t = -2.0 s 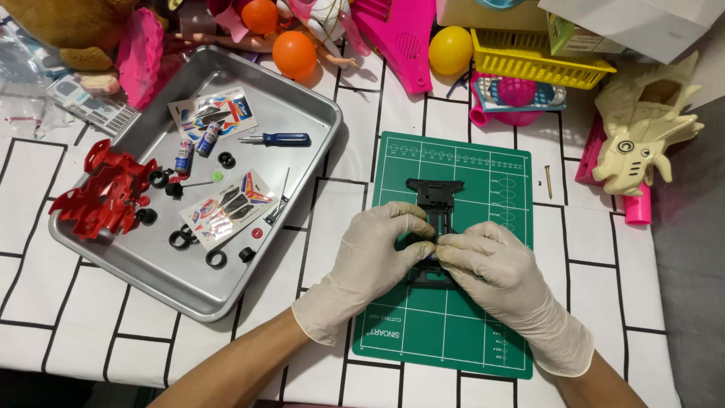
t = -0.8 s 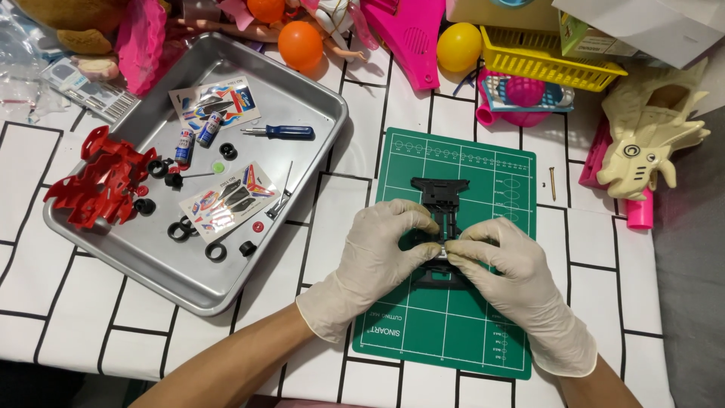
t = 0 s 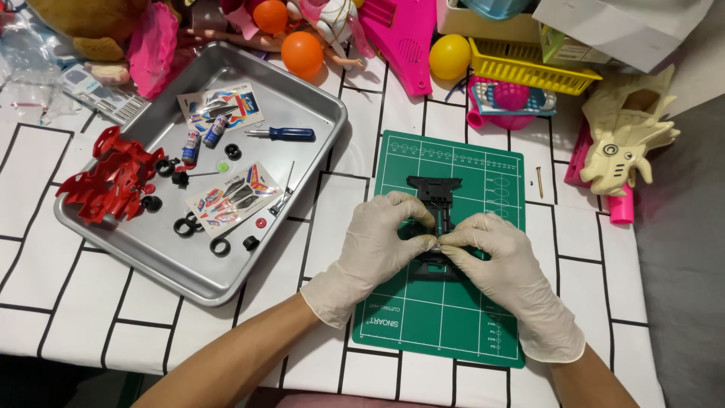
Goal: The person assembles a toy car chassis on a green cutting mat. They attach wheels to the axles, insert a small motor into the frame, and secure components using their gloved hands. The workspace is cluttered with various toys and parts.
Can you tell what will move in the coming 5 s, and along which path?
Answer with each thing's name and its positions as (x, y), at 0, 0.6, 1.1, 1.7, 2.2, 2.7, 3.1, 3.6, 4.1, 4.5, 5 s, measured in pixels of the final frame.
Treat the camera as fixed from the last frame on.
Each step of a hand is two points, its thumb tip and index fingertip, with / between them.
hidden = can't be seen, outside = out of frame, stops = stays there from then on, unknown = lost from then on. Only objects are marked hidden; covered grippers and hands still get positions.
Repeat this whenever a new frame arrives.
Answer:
black toy car chassis: (435, 224) (439, 226) (452, 215) (456, 220) (454, 219) (449, 212) (448, 222) (441, 232) stops
left hand: (434, 243)/(430, 223) (428, 252)/(417, 221) (448, 251)/(433, 207) (448, 253)/(438, 239) (438, 248)/(432, 232) (452, 248)/(442, 227) (453, 255)/(434, 204) (450, 266)/(422, 221) (445, 259)/(428, 220) stops
right hand: (444, 245)/(444, 244) (463, 247)/(461, 232) (460, 238)/(465, 228) (433, 268)/(434, 227) (423, 250)/(433, 240) (438, 250)/(441, 208) (461, 230)/(489, 178) (458, 227)/(468, 200) (451, 218)/(455, 195) (453, 215)/(451, 199) (460, 209)/(453, 198)

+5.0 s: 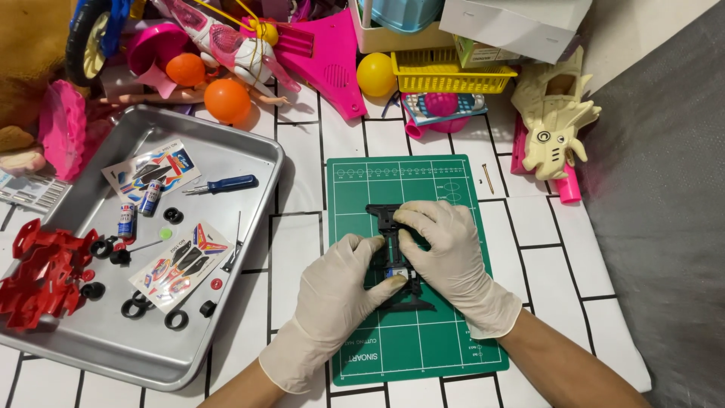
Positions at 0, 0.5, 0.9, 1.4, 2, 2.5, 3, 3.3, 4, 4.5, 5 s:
left hand: (403, 279)/(378, 241) (402, 278)/(378, 240) (403, 278)/(378, 241) (403, 278)/(377, 240) (403, 277)/(380, 241) (404, 278)/(380, 241) (401, 273)/(377, 238) (396, 269)/(373, 232) (386, 273)/(374, 237) stops
right hand: (406, 224)/(396, 216) (407, 227)/(395, 217) (408, 229)/(395, 216) (404, 229)/(395, 216) (401, 228)/(395, 216) (407, 228)/(393, 214) (401, 225)/(393, 213) (402, 226)/(393, 212) (398, 241)/(394, 215) (397, 245)/(395, 213) (397, 251)/(393, 213)

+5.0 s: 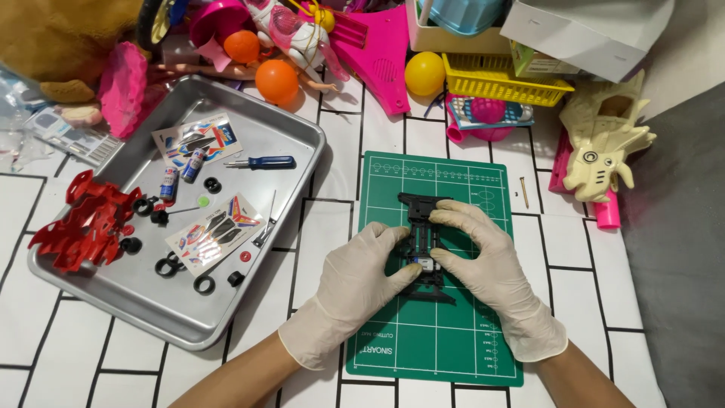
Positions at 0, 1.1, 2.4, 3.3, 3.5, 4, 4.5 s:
thin metal axle: (182, 210) hidden (212, 166) (425, 268) (441, 241) (447, 242) (452, 229)
black plastic wheel hub: (212, 185) (212, 185) (212, 185) (212, 185) (214, 185) (218, 186) (265, 178)
left hand: (415, 270)/(406, 233) (280, 184)/(284, 171) (206, 176)/(208, 166) (423, 294)/(419, 243) (275, 179)/(270, 156) (214, 196)/(224, 188) (267, 188)/(270, 162)
right hand: (428, 251)/(429, 213) (442, 243)/(436, 216) (452, 236)/(448, 215) (430, 280)/(429, 262) (452, 260)/(446, 235) (461, 246)/(454, 237) (466, 238)/(454, 228)

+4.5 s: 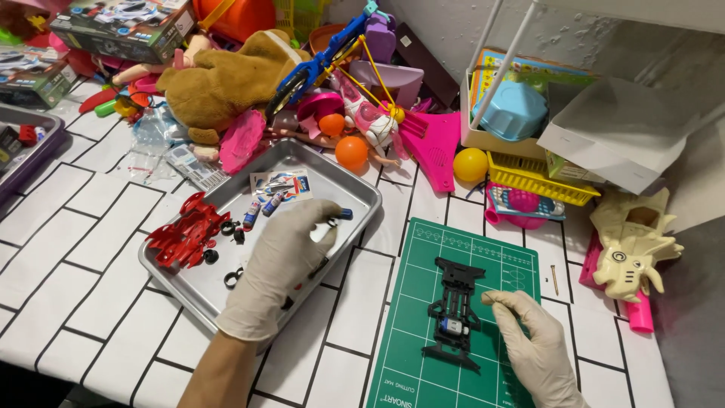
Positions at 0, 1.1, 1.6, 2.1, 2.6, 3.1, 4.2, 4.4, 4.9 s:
thin metal axle: (483, 297) (459, 304) (457, 307) (459, 307) (459, 307) (460, 307) hidden hidden hidden
black plastic wheel hub: (332, 222) (459, 304) (458, 304) (459, 305) (459, 307) (462, 309) (464, 324) (462, 333) (459, 330)
left hand: (332, 231)/(340, 210) (452, 312)/(456, 291) (452, 314)/(457, 294) (452, 317)/(456, 296) (454, 318)/(457, 297) (453, 318)/(458, 297) (454, 329)/(463, 312) (447, 341)/(461, 321) (455, 343)/(455, 324)
right hand: (496, 308)/(485, 298) (469, 313)/(464, 302) (467, 315)/(463, 305) (468, 317)/(463, 307) (470, 317)/(464, 307) (470, 319)/(464, 307) (467, 331)/(461, 326) (468, 334)/(453, 338) (474, 337)/(465, 337)

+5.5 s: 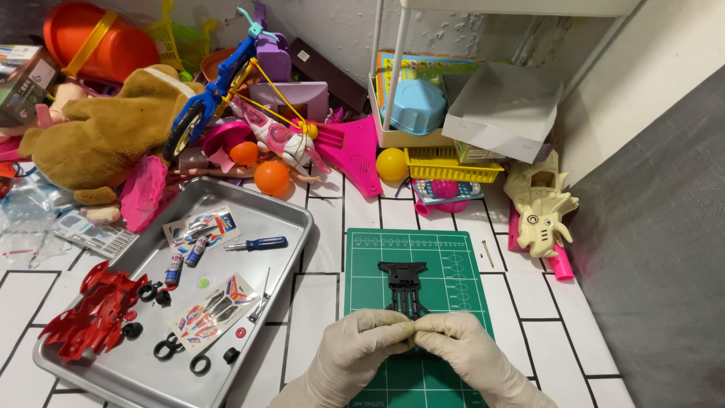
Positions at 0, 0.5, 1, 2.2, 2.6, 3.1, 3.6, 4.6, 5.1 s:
black plastic wheel hub: (404, 320) (404, 312) (403, 309) (401, 311) (402, 316) (402, 319) (402, 322) (407, 330) (411, 337)
left hand: (407, 349)/(415, 329) (402, 328)/(399, 300) (396, 319)/(398, 294) (395, 319)/(400, 297) (401, 326)/(402, 309) (406, 332)/(407, 311) (401, 332)/(403, 310) (406, 320)/(408, 313) (424, 348)/(416, 312)
right hand: (414, 336)/(402, 337) (413, 317)/(412, 313) (413, 317)/(410, 308) (411, 317)/(402, 315) (423, 318)/(411, 319) (415, 324)/(408, 335) (414, 328)/(406, 326) (415, 335)/(415, 339) (416, 335)/(416, 341)

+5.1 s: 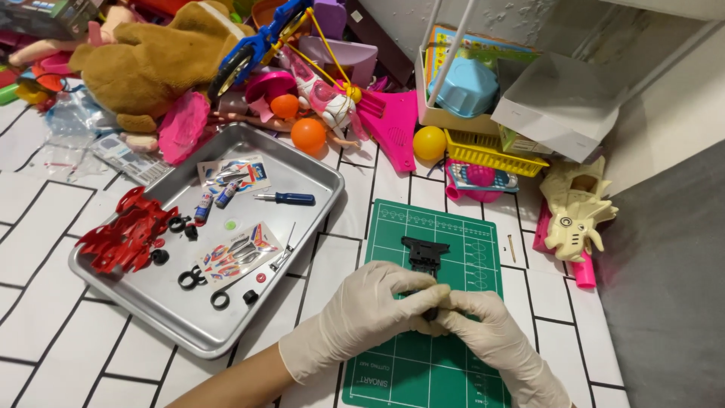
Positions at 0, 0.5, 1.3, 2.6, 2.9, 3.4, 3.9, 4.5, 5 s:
black plastic wheel hub: (432, 313) (444, 295) (447, 293) (431, 274) (431, 279) (431, 291) (433, 297) stops
black rubber tire: (177, 224) hidden hidden (423, 277) (424, 279) (428, 291) (431, 296) stops
left hand: (445, 324)/(445, 288) (201, 224)/(208, 211) (168, 216)/(180, 206) (428, 282)/(426, 259) (426, 283)/(427, 260) (426, 307)/(431, 277) (427, 306)/(434, 281) (432, 304)/(437, 281) (434, 309)/(438, 283)
right hand: (435, 312)/(433, 318) (452, 299)/(442, 294) (455, 299)/(445, 291) (435, 273)/(432, 270) (432, 279)/(429, 276) (437, 296)/(437, 293) (439, 301)/(438, 298) stops

